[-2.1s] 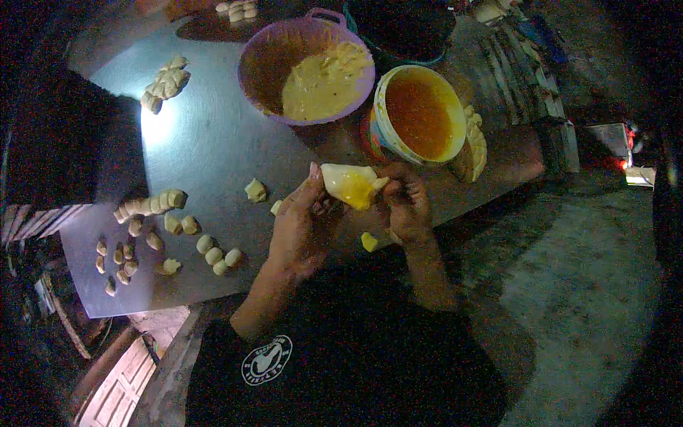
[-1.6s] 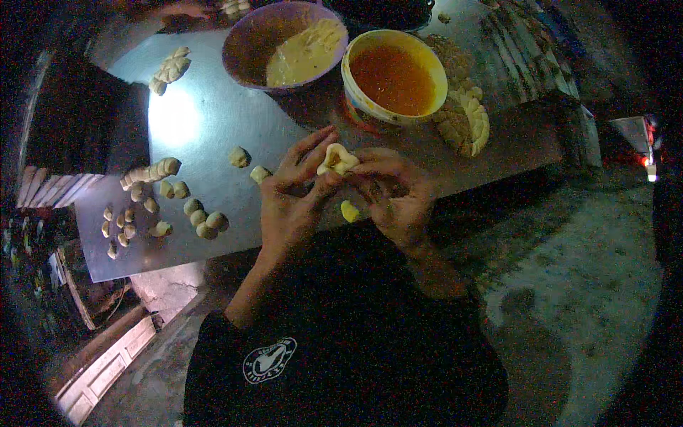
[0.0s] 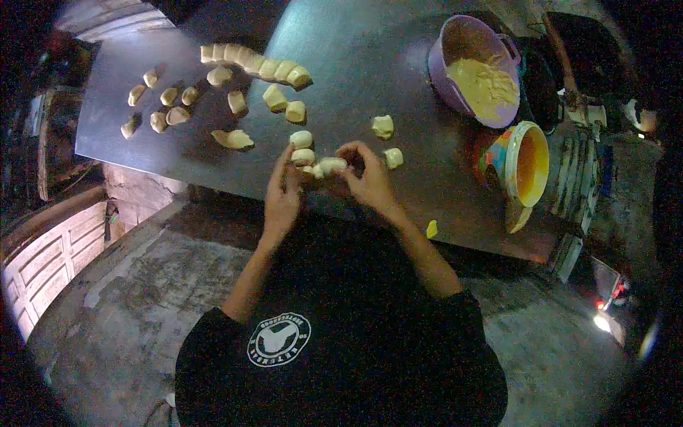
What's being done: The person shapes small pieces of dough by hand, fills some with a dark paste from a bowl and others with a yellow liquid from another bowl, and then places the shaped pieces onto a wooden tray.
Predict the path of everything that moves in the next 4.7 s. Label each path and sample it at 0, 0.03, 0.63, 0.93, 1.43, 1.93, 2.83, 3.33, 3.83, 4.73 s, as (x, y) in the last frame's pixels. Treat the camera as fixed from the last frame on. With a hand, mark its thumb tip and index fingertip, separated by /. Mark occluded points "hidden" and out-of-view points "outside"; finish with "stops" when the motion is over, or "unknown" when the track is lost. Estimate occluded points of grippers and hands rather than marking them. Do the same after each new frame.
small dough piece: (382, 126) (382, 126) (376, 127) (444, 177) hidden hidden (456, 138) (486, 197) (505, 282) (368, 207)
left hand: (302, 168)/(298, 151) (291, 162)/(290, 148) (321, 164)/(331, 152) (423, 179)/(429, 162) (489, 282)/(504, 251) (483, 201)/(483, 172) (437, 110)/(448, 125) (486, 200)/(480, 175) (511, 266)/(511, 252) (359, 197)/(357, 190)
right hand: (336, 170)/(340, 155) (336, 163)/(338, 150) (378, 127)/(384, 117) (438, 183)/(444, 162) (518, 272)/(528, 232) (522, 170)/(527, 154) (480, 153)/(477, 134) (477, 223)/(487, 212) (502, 277)/(516, 275) (358, 213)/(365, 184)

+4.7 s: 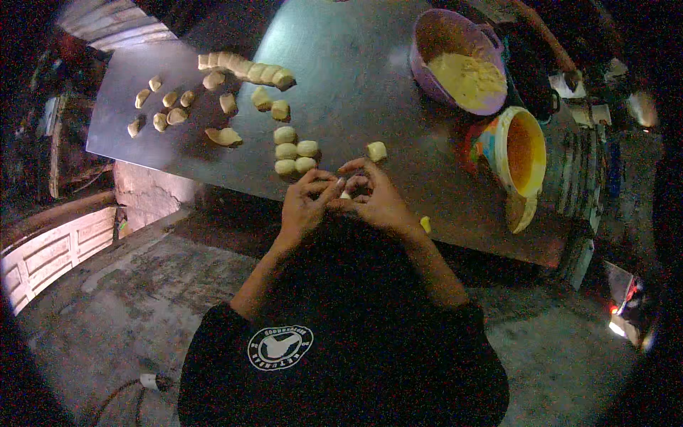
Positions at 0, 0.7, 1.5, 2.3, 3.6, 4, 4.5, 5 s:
small dough piece: (346, 194) (306, 135) stops
small dough piece: (376, 152) (376, 152) (486, 216) (518, 99) (507, 193) (475, 236) (458, 250) (345, 211)
left hand: (337, 184)/(336, 180) (273, 126)/(278, 124) (499, 253)/(502, 210) (462, 141)/(463, 125) (515, 211)/(510, 187) (485, 220)/(477, 211) (457, 239)/(458, 228) (338, 193)/(337, 190)
right hand: (335, 200)/(343, 172) (377, 137)/(385, 127) (497, 223)/(499, 203) (519, 80)/(516, 84) (510, 224)/(524, 204) (487, 262)/(504, 253) (465, 273)/(483, 246) (336, 212)/(346, 187)

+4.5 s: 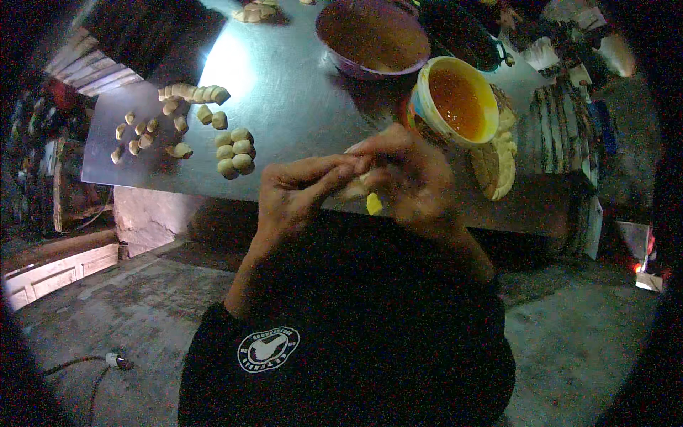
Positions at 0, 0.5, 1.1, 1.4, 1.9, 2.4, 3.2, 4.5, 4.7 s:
small dough piece: (353, 188) (269, 188) (258, 157) stops
small dough piece: (219, 120) (219, 120) (219, 120) (219, 124) (357, 124) (407, 94) (451, 56) (416, 173) (426, 202)
left hand: (345, 173)/(353, 166) (256, 170)/(260, 171) (197, 160)/(197, 151) (194, 150)/(194, 143) (331, 137)/(329, 123) (439, 144)/(425, 84) (342, 65)/(347, 56) (406, 151)/(406, 154) (412, 177)/(412, 168)
right hand: (350, 203)/(352, 160) (255, 187)/(264, 164) (270, 136)/(270, 130) (225, 119)/(225, 112) (357, 138)/(361, 113) (424, 103)/(438, 74) (452, 33)/(445, 48) (421, 190)/(426, 172) (426, 205)/(435, 187)

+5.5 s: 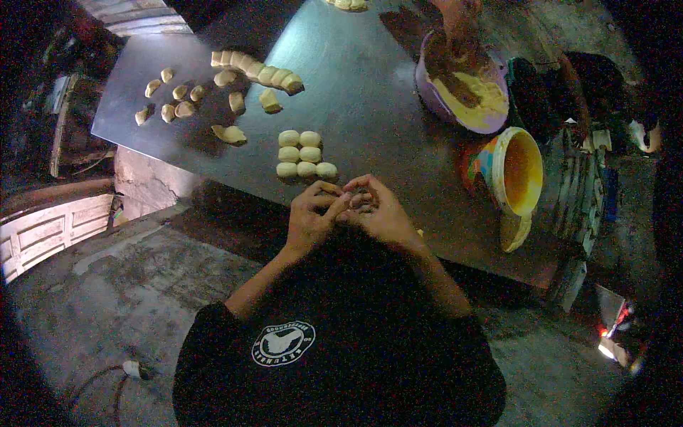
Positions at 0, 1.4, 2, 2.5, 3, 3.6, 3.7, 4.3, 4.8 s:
small dough piece: (352, 205) (327, 156) (327, 156) (327, 156) (327, 156) (327, 156) (327, 156) (327, 156) hidden
small dough piece: (270, 101) (432, 213) (490, 221) (506, 149) (511, 114) (512, 201) (511, 218) (451, 261) (327, 181)
left hand: (342, 197)/(342, 188) (433, 207)/(431, 186) (490, 254)/(508, 201) (478, 137)/(471, 114) (475, 131)/(475, 124) (507, 223)/(506, 188) (506, 243)/(507, 201) (456, 234)/(453, 223) (320, 155)/(333, 161)
right hand: (341, 215)/(348, 189) (440, 225)/(441, 201) (499, 220)/(510, 190) (516, 85)/(517, 79) (519, 107)/(514, 102) (506, 235)/(524, 202) (502, 247)/(521, 221) (467, 263)/(480, 257) (324, 198)/(325, 149)

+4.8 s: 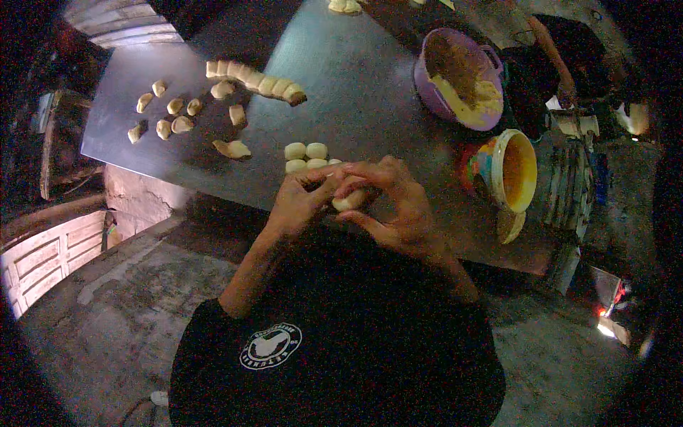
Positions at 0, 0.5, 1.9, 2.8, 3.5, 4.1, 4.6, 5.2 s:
small dough piece: (348, 200) (338, 168) hidden hidden hidden hidden hidden hidden
small dough piece: (237, 114) (237, 114) (237, 114) (237, 114) (237, 114) (237, 114) (237, 114) (251, 113)
left hand: (338, 173)/(347, 176) (296, 162)/(300, 155) (283, 112)/(286, 112) (72, 84)/(90, 77) unknown
right hand: (347, 217)/(351, 172) (340, 174)/(346, 160) (311, 113)/(282, 130) unknown

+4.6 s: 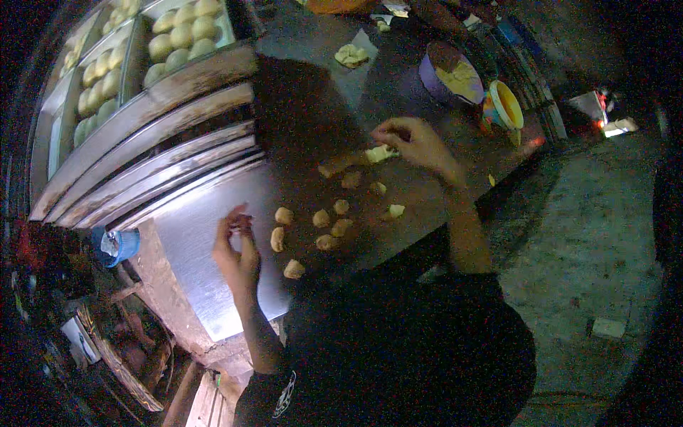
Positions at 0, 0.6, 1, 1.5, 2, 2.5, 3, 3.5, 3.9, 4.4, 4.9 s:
small dough piece: (378, 189) (436, 183) (437, 118) (433, 72) (435, 79) (479, 126) (518, 157) (511, 197) (485, 210) (436, 204) (433, 188)
left hand: (243, 223)/(243, 210) (436, 184)/(431, 176) (518, 205)/(523, 174) (444, 126)/(436, 117) (429, 113)/(428, 112) (472, 121)/(473, 122) (526, 155)/(515, 149) (510, 182)/(503, 183) (480, 200)/(472, 196) (432, 196)/(429, 196) (400, 181)/(391, 163)
right hand: (379, 142)/(376, 137) (448, 187)/(445, 176) (508, 171)/(501, 146) (445, 61)/(437, 59) (445, 59)/(433, 65) (496, 123)/(491, 115) (526, 165)/(527, 158) (520, 193)/(524, 188) (498, 215)/(499, 201) (439, 207)/(432, 191) (403, 159)/(403, 152)

